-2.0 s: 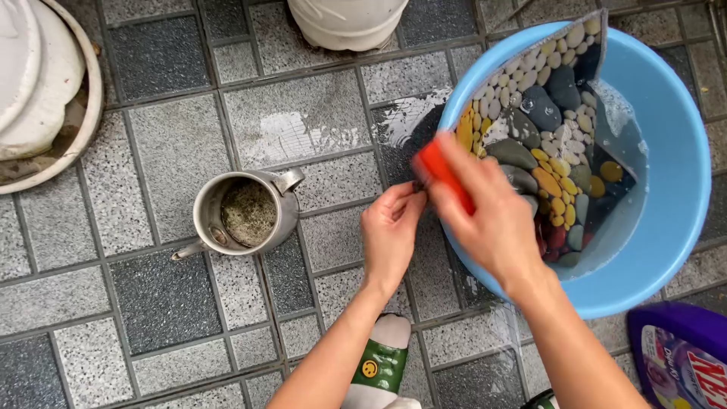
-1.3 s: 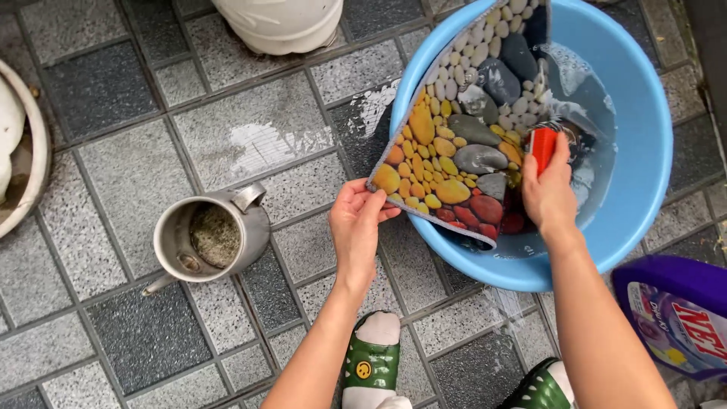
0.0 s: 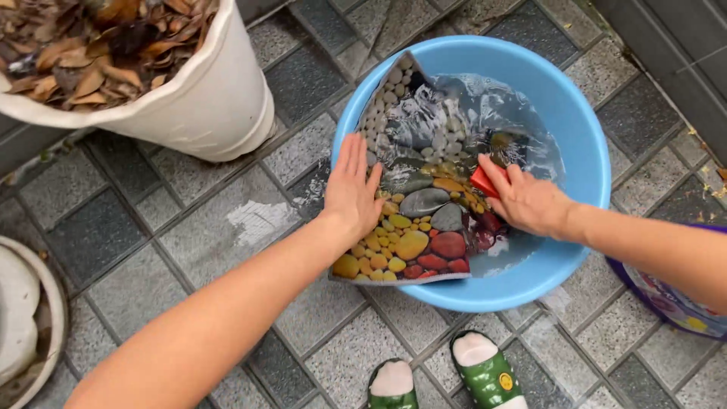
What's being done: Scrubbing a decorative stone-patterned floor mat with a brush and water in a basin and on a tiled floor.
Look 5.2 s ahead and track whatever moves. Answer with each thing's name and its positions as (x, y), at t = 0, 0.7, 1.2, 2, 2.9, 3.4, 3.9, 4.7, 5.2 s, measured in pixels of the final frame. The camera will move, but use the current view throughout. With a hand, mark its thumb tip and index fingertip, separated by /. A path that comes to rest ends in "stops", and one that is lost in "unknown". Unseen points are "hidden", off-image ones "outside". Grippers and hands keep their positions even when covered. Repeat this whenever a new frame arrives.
pebble-patterned floor mat: (418, 193) (435, 184) (435, 191) (424, 184) (408, 190) (413, 193) (416, 205) (411, 192) (412, 186)
red scrub brush: (487, 180) (421, 93) (386, 96) (383, 33) (357, 34) (360, 38) (341, 78) (365, 54) (423, 82)
left hand: (381, 201)/(378, 161) (379, 214)/(376, 170) (407, 216)/(349, 193) (347, 208)/(326, 198) (333, 216)/(323, 209) (345, 215)/(324, 209) (345, 211)/(343, 208) stops
right hand: (490, 202)/(485, 155) (414, 115)/(436, 70) (382, 126)/(391, 71) (377, 66)/(397, 15) (360, 56)/(359, 4) (363, 70)/(367, 12) (349, 97)/(339, 50) (364, 77)/(359, 22) (424, 97)/(430, 44)

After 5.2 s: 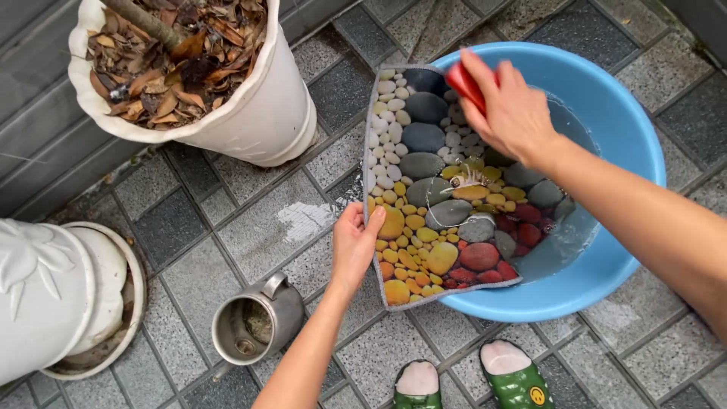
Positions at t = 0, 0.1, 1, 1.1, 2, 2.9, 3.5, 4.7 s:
pebble-patterned floor mat: (452, 187) (455, 190) (457, 204) (467, 160) (475, 168) (452, 195) (459, 212) (478, 200)
red scrub brush: (463, 83) (494, 113) (389, 80) (366, 170) (366, 178) (436, 132) (400, 129) (639, 52)
left hand: (381, 209)/(380, 210) (382, 206)/(370, 198) (368, 190)/(367, 175) (369, 194)/(369, 179) (371, 196)/(369, 180) (388, 143)/(369, 125) (380, 154)/(364, 134) (348, 220)/(379, 201)
right hand: (465, 98)/(469, 44) (489, 133)/(499, 78) (393, 101)/(384, 63) (377, 173)/(356, 143) (380, 174)/(355, 157) (440, 159)/(462, 101) (406, 154)/(416, 94) (609, 62)/(653, 32)

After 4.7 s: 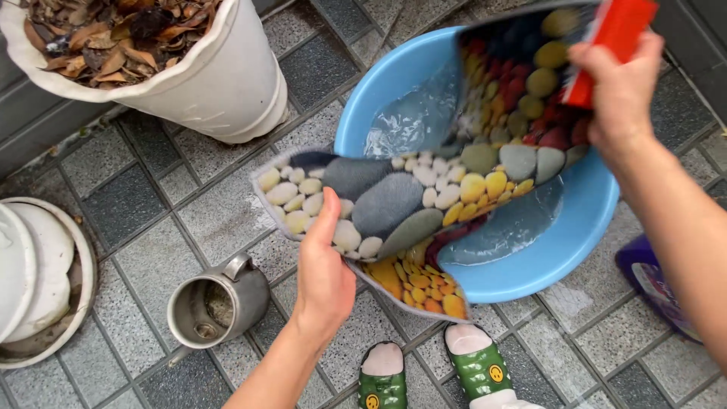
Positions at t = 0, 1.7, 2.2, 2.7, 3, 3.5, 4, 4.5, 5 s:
pebble-patterned floor mat: (454, 182) (415, 145) (444, 105) (405, 174) (418, 142) (411, 139) (402, 165) (390, 175) (398, 168)
red scrub brush: (608, 45) (486, 4) (335, 118) (346, 97) outside outside (417, 2) (408, 5) (432, 10)
left hand: (325, 196)/(357, 179) (285, 177)/(296, 175) (329, 203)/(318, 187) (325, 202)/(312, 189) (308, 187)/(230, 154) (343, 150)/(318, 141) (333, 182)/(330, 195) (302, 188)/(308, 194) (309, 195)/(308, 195)
right hand: (581, 53)/(621, 28) (497, 24)/(509, 3) (352, 140)/(327, 110) (358, 126)/(337, 86) (507, 20)/outside outside (407, 36)/outside (396, 43)/outside (429, 37)/outside

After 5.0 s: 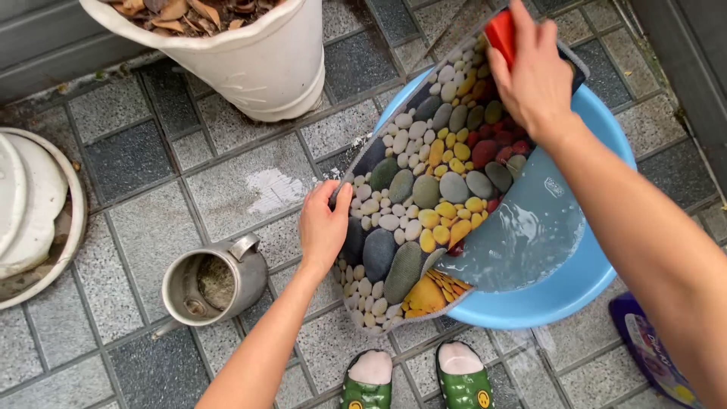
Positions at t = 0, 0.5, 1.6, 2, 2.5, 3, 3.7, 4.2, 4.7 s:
pebble-patterned floor mat: (437, 176) (446, 169) (426, 215) (432, 193) (425, 210) (419, 211) (429, 180) (427, 183) (425, 196)
red scrub brush: (501, 34) (530, 162) (362, 149) (382, 115) (367, 141) (371, 139) (465, 42) (431, 58) (387, 111)
left hand: (345, 185)/(341, 186) (380, 149)/(363, 150) (405, 184)/(359, 149) (405, 183)/(358, 152) (405, 181)/(362, 154) (401, 183)/(358, 156) (404, 186)/(361, 154) (402, 183)/(358, 154) (403, 180)/(358, 151)
right hand: (492, 59)/(518, 10) (520, 175)/(553, 141) (380, 136)/(376, 85) (397, 115)/(395, 67) (382, 143)/(368, 94) (380, 156)/(366, 108) (448, 77)/(457, 33) (429, 89)/(434, 50) (397, 119)/(394, 85)

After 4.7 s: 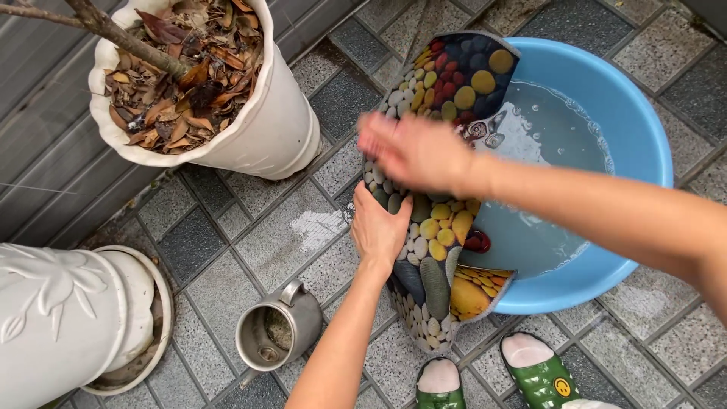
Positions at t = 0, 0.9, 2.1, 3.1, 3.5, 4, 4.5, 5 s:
pebble-patterned floor mat: (437, 204) (460, 218) (463, 221) (461, 232) (472, 234) (485, 241) (488, 238) (496, 244)
red scrub brush: (375, 139) (489, 128) (424, 53) (386, 159) (499, 121) (405, 176) (380, 174) (512, 146)
left hand: (411, 196)/(361, 180) (431, 246)/(389, 206) (408, 220)/(372, 180) (397, 193)/(372, 174) (414, 230)/(381, 200) (404, 191)/(385, 188) (402, 196)/(387, 194) (431, 178)/(419, 171)
right hand: (386, 143)/(373, 113) (485, 154)/(489, 110) (425, 75)/(423, 25) (405, 167)/(373, 134) (498, 132)/(502, 81) (417, 180)/(396, 133) (392, 167)/(365, 133) (493, 149)/(499, 144)

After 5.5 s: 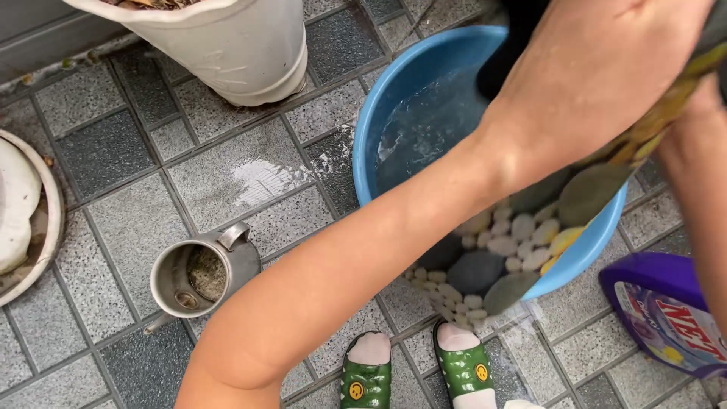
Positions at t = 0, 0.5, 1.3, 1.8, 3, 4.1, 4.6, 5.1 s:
pebble-patterned floor mat: (534, 222) (534, 115) (483, 166) (476, 164) (475, 155) (507, 157) outside hidden
red scrub brush: hidden hidden (509, 153) (498, 142) (601, 112) hidden (690, 175) hidden
blue plastic basin: (488, 165) (488, 165) (488, 165) (488, 165) (488, 165) (521, 154) (588, 77) (622, 8)
left hand: outside (477, 67)/(474, 57) (489, 219)/(473, 153) (476, 207)/(458, 153) (273, 215)/(260, 181) (441, 210)/(437, 191) (528, 140)/(521, 125) (545, 59)/(582, 71)

